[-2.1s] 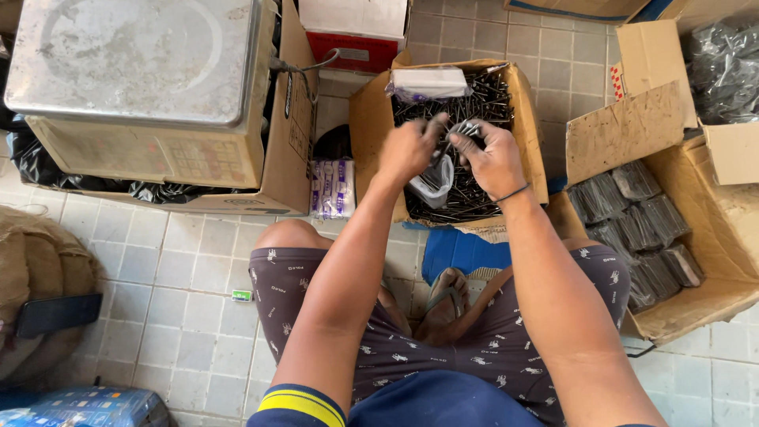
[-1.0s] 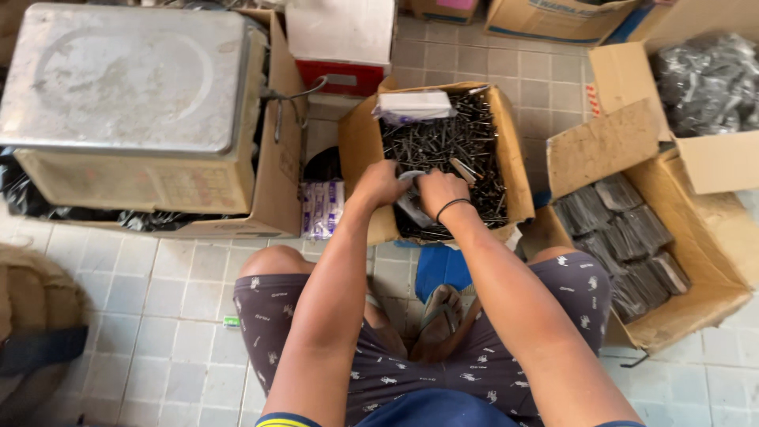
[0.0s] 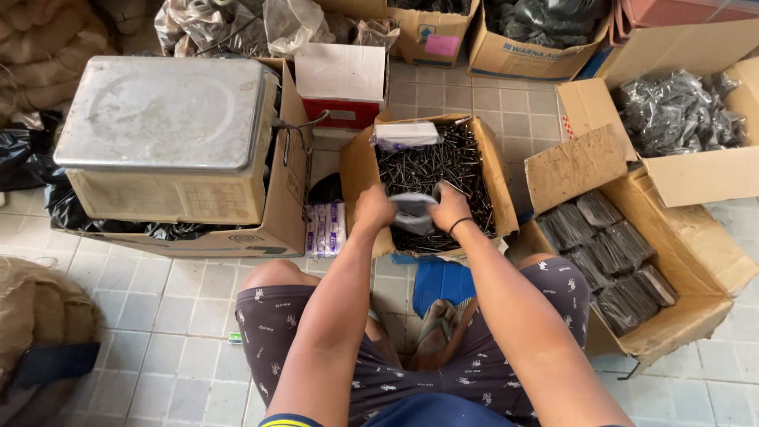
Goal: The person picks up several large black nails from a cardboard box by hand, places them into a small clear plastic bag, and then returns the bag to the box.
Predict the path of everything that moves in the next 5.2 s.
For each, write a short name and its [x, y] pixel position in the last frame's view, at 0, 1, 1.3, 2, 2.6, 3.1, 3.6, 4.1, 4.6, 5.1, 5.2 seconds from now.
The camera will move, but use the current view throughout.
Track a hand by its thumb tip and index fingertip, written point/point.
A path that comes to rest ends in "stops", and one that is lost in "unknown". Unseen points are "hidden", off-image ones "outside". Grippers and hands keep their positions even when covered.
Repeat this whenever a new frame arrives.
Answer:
small clear plastic bag: [413, 213] [422, 212] [416, 188] [422, 192] [421, 196] [422, 197] [426, 199] [416, 195] [415, 198] stops
left hand: [391, 208]/[385, 199] [396, 203]/[391, 197] [400, 183]/[394, 174] [405, 186]/[403, 182] [402, 190]/[393, 184] [406, 196]/[396, 185] [418, 204]/[405, 191] [403, 192]/[391, 185] [405, 197]/[391, 190] stops
right hand: [430, 203]/[432, 199] [435, 203]/[438, 196] [439, 176]/[437, 170] [446, 182]/[444, 179] [438, 216]/[441, 215] [434, 242]/[437, 243] [439, 239]/[439, 237] [433, 243]/[441, 244] [439, 239]/[445, 238] [472, 205]/[471, 213] [468, 201]/[468, 207]

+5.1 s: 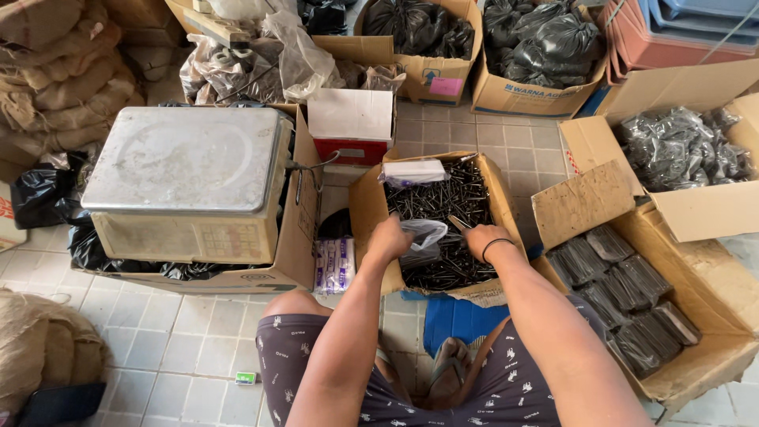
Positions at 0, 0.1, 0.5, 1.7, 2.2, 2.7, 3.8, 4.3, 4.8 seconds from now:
small clear plastic bag: [422, 241] [423, 240] [430, 236] [451, 223] stops
bunch of large black nails: hidden [462, 230] [467, 225] [424, 227] [427, 224] [462, 204] [436, 215] [437, 211] [434, 206]
left hand: [410, 236]/[399, 222] [410, 235]/[398, 223] [423, 229]/[400, 221] [417, 179]/[431, 186] [429, 178]/[445, 184] [414, 193]/[429, 190] [434, 196]/[424, 206] [420, 191]/[423, 203] [425, 191]/[427, 205]
right hand: [475, 239]/[475, 247] [471, 235]/[472, 240] [468, 230]/[475, 237] [409, 238]/[414, 241] [420, 228]/[412, 228] [472, 179]/[467, 184] [431, 224]/[431, 210] [434, 204]/[432, 202] [434, 200]/[428, 205]

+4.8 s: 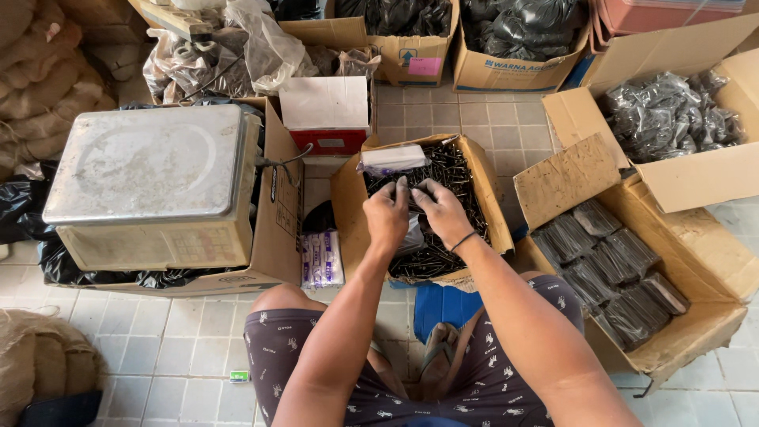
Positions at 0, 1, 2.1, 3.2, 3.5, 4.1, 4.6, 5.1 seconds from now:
small clear plastic bag: [412, 235] [412, 235] [412, 235] [396, 237] [396, 239] [403, 236] [404, 230] [401, 225]
bunch of large black nails: [415, 196] [414, 205] [424, 176] [395, 219] hidden hidden hidden hidden
left hand: [404, 181]/[408, 195] [409, 192]/[399, 214] [402, 177]/[412, 179] [385, 220]/[381, 219] [387, 224]/[385, 219] [394, 221]/[388, 217] [401, 213]/[379, 196] [383, 220]/[375, 212]
right hand: [414, 190]/[410, 195] [433, 212]/[420, 194] [408, 180]/[412, 189] [408, 217]/[406, 221] [416, 226]/[411, 229] [418, 223]/[418, 227] [428, 267]/[437, 259] [417, 265]/[421, 261]

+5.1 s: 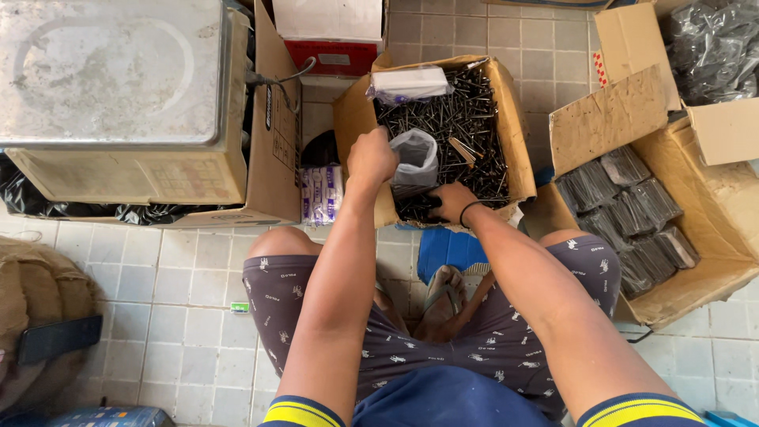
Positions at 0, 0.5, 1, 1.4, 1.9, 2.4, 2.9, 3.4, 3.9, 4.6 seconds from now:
small clear plastic bag: [414, 161] [411, 162] [413, 160] [414, 163] [414, 161] [417, 161] [417, 162] [418, 156] [428, 170] [428, 170]
bunch of large black nails: hidden hidden hidden hidden hidden hidden hidden [446, 173] [447, 151] [448, 126]
left hand: [394, 155]/[384, 145] [383, 155]/[380, 146] [398, 157]/[390, 148] [397, 158]/[388, 147] [399, 152]/[388, 144] [398, 155]/[389, 147] [400, 154]/[390, 148] [406, 146]/[386, 138] [452, 124]/[445, 153] [454, 139]/[447, 148]
right hand: [426, 206]/[430, 202] [429, 210]/[433, 205] [424, 207]/[431, 213] [425, 207]/[433, 212] [425, 208]/[437, 215] [433, 206]/[437, 209] [467, 181]/[473, 181] [468, 168]/[463, 175] [461, 147]/[455, 154] [446, 107]/[448, 106]

